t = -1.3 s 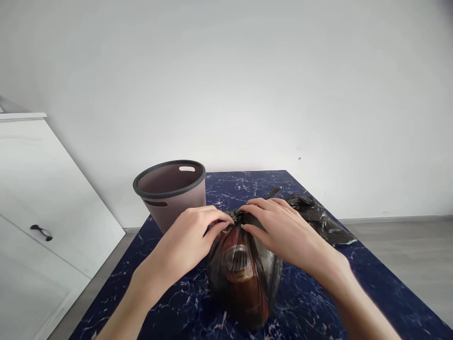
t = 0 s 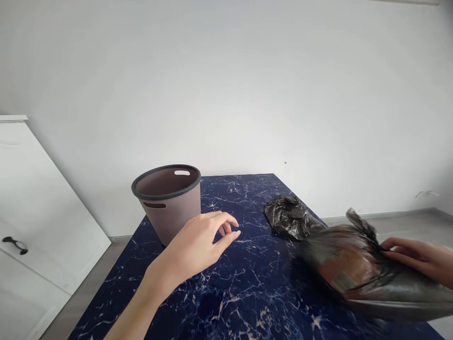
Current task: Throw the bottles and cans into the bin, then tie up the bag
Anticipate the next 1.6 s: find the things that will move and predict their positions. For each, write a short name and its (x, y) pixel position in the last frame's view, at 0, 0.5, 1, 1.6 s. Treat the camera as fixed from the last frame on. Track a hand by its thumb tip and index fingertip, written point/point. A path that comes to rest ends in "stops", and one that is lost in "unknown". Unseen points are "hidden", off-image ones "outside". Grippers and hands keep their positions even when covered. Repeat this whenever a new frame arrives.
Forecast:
filled black trash bag: (368, 272) (361, 254) stops
right hand: (389, 240)/(383, 253) (287, 245)/(281, 232) (257, 238)/(259, 225) (256, 238)/(256, 227)

